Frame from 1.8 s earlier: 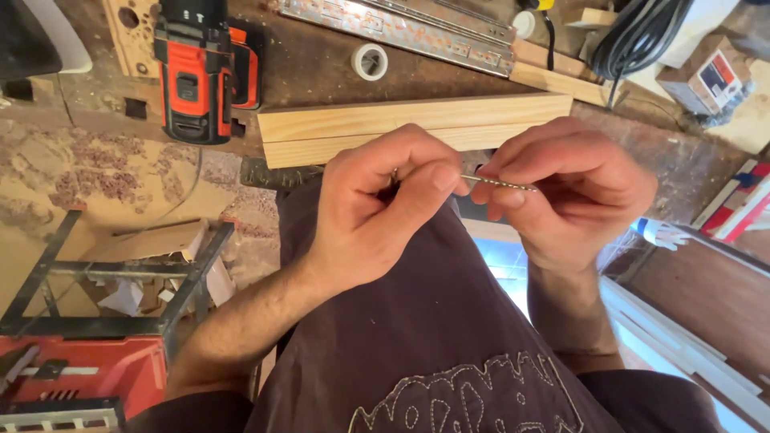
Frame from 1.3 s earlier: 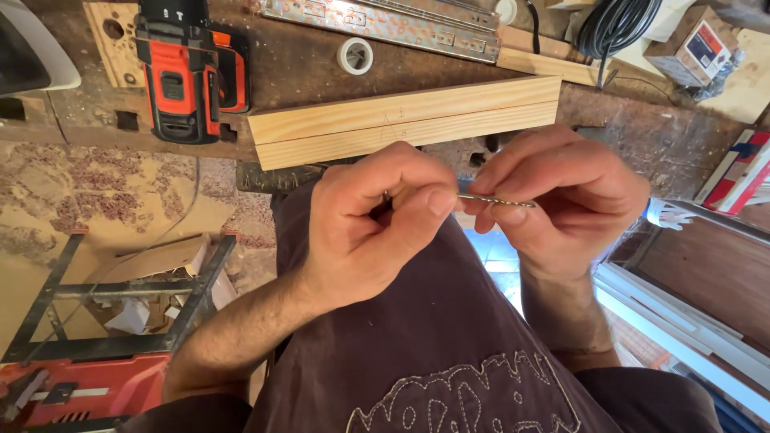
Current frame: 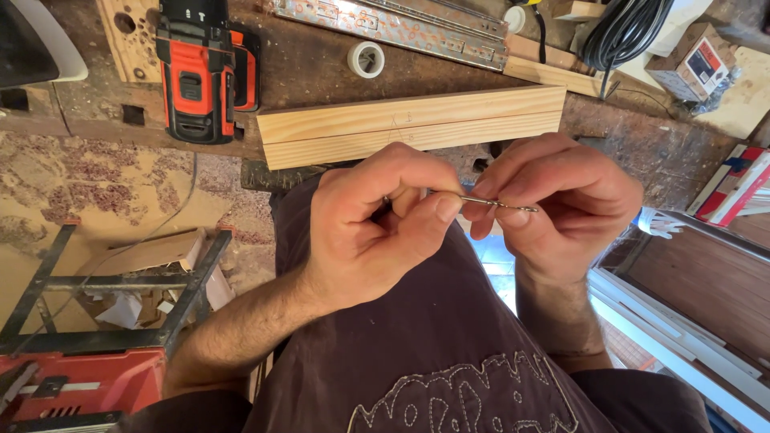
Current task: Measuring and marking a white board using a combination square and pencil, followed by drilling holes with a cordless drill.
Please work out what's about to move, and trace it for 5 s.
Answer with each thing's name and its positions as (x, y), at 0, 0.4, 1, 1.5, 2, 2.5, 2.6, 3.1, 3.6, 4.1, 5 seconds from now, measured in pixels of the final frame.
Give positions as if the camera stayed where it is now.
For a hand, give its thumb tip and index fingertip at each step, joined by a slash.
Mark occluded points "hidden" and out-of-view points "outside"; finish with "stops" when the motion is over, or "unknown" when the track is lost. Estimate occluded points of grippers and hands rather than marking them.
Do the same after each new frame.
thin metal drill bit: (491, 202) (489, 203) (489, 203) (490, 198) (488, 196) (484, 193) (484, 193) (487, 196) (489, 199) (490, 198) (486, 184)
left hand: (455, 200)/(455, 201) (453, 198)/(455, 198) (456, 197)/(458, 196) (456, 192)/(456, 192) (451, 188)/(453, 185) (446, 184)/(450, 178) (447, 182)/(449, 180) (456, 195)/(455, 193) (459, 202)/(458, 199) (459, 201)/(455, 206) (457, 191)/(452, 193)
right hand: (506, 211)/(511, 196) (504, 213)/(510, 197) (509, 213)/(515, 197) (515, 216)/(515, 193) (511, 210)/(511, 189) (511, 209)/(507, 190) (512, 209)/(507, 189) (518, 210)/(513, 189) (519, 203)/(521, 187) (518, 209)/(524, 200) (529, 163)/(565, 154)

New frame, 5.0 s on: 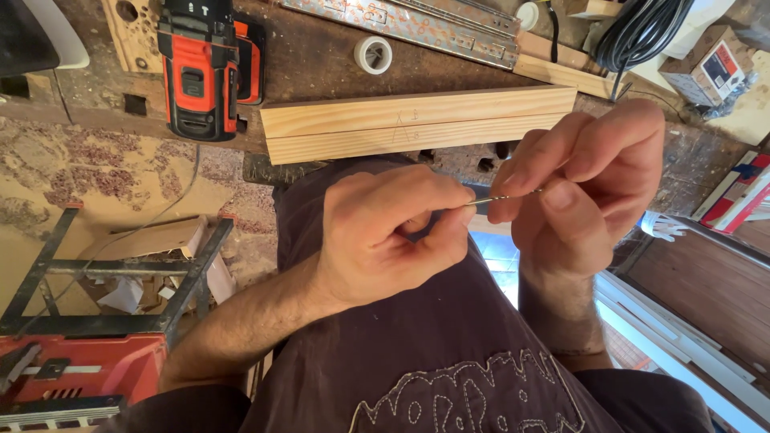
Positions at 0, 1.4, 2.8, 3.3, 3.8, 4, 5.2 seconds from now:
thin metal drill bit: (499, 197) (442, 138) (497, 79) (487, 119) (430, 148) (429, 149) (415, 169)
thin metal drill bit: hidden hidden (424, 70) (418, 94) (411, 124) (413, 122) (404, 146)
left hand: (467, 201)/(463, 204) (418, 145)/(406, 163) (442, 74)/(432, 63) (440, 95)/(402, 14) (422, 100)/(397, 15) (431, 107)/(403, 10) (400, 123)/(403, 110)
right hand: (546, 178)/(585, 170) (478, 113)/(463, 111) (504, 65)/(503, 68) (495, 108)/(475, 76) (435, 137)/(425, 126) (436, 138)/(425, 130) (406, 142)/(387, 137)

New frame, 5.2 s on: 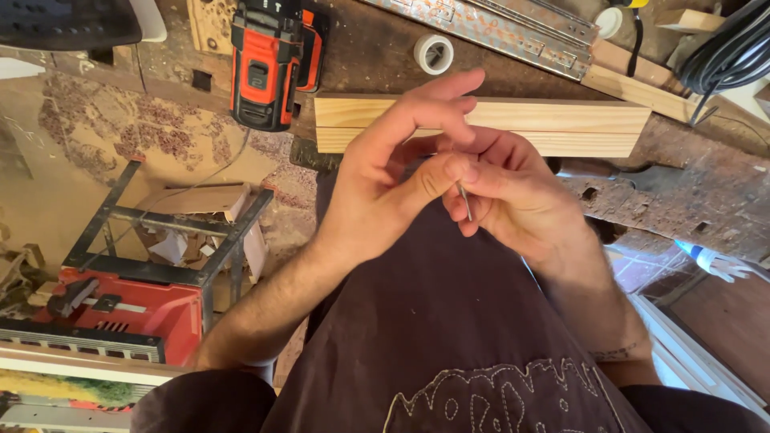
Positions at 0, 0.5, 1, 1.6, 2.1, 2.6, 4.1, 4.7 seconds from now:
thin metal drill bit: (464, 196) (476, 183) (477, 210) (478, 215) (478, 212) (471, 147) hidden hidden
thin metal drill bit: (458, 183) (442, 159) hidden hidden hidden hidden hidden hidden
small white plastic bottle: (433, 54) (433, 54) (433, 54) (433, 54) (433, 54) (433, 54) (451, 78) (528, 85)
white bottle cap: (608, 23) (608, 23) (608, 23) (608, 23) (608, 23) (608, 23) hidden (570, 57)
left hand: (459, 162)/(463, 145) (443, 191)/(475, 188) (455, 206)/(482, 205) (456, 209)/(479, 209) (454, 206)/(480, 202) (412, 104)/(429, 114) (470, 92)/(464, 52) (535, 105)/(556, 60)
right hand: (460, 170)/(440, 159) (492, 153)/(471, 140) (458, 187)/(441, 200) (461, 187)/(460, 204) (460, 182)/(452, 189) (490, 138)/(484, 150) (590, 7)/(632, 30) (590, 57)/(585, 48)

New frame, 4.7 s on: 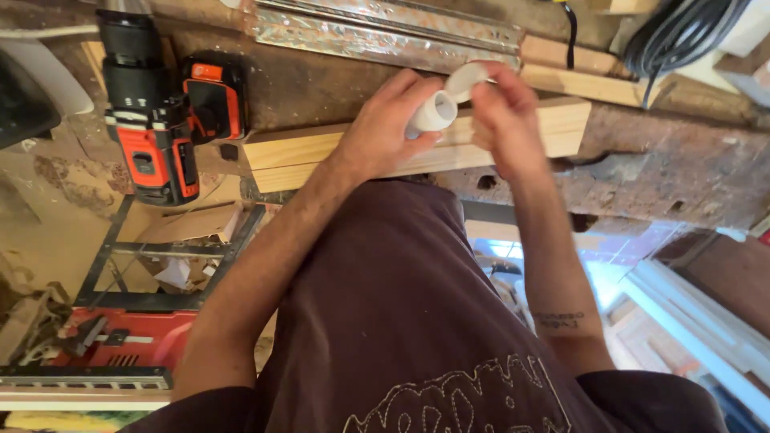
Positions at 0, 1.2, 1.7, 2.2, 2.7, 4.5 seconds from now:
small white plastic bottle: (433, 113) (424, 167) (415, 166) (411, 168) (398, 181) hidden
white bottle cap: (467, 82) (454, 164) (439, 164) (442, 162) (428, 175) hidden
left hand: (437, 136)/(446, 91) (436, 168)/(455, 130) (425, 198)/(426, 140) (422, 155)/(421, 150) (417, 177)/(402, 159) unknown
right hand: (474, 88)/(472, 76) (458, 179)/(445, 141) (433, 167)/(454, 188) (441, 186)/(437, 132) (423, 148)/(442, 202) (461, 92)/(453, 82)

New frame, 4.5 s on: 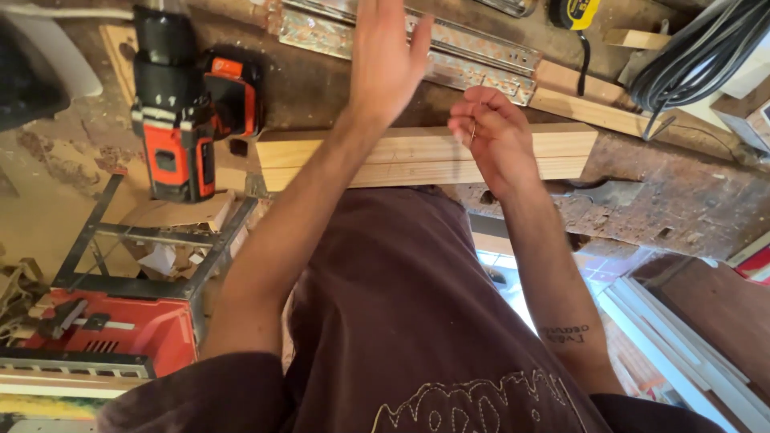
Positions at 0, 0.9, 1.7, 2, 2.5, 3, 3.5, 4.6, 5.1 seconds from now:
orange and black cordless drill: (177, 114) (177, 114) (130, 147) (213, 308) (222, 338) (227, 328) (216, 322) (206, 311) (201, 313)
thin metal drill bit: (475, 120) (371, 212) (402, 245) outside outside outside outside outside outside
right hand: (475, 108)/(468, 97) (388, 203)/(388, 202) (404, 246)/(402, 240) outside/(324, 416) outside outside outside outside/(362, 405) outside/(327, 398)

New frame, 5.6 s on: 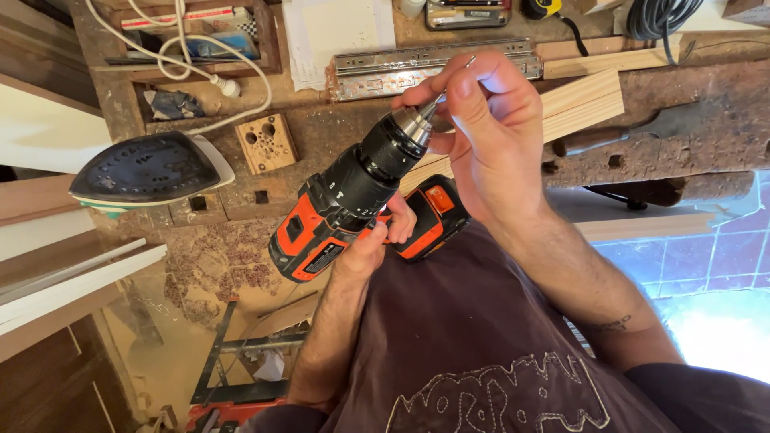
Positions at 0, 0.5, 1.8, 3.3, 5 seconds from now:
orange and black cordless drill: (346, 202) (352, 201) (476, 290) (359, 196) (355, 127)
pine board with marked line: (556, 108) (556, 108) (556, 108) (470, 140) (512, 133)
wide chisel with wooden handle: (630, 132) (630, 132) (630, 132) (630, 132) (688, 110)
left hand: (382, 226)/(403, 213) (389, 224)/(407, 211) (448, 276)/(462, 257) (357, 226)/(335, 183) (352, 159)/(323, 124)
right hand: (457, 82)/(444, 87) (467, 79)/(455, 84) (543, 249)/(527, 239) (440, 194)/(425, 150) (713, 118)/(684, 102)

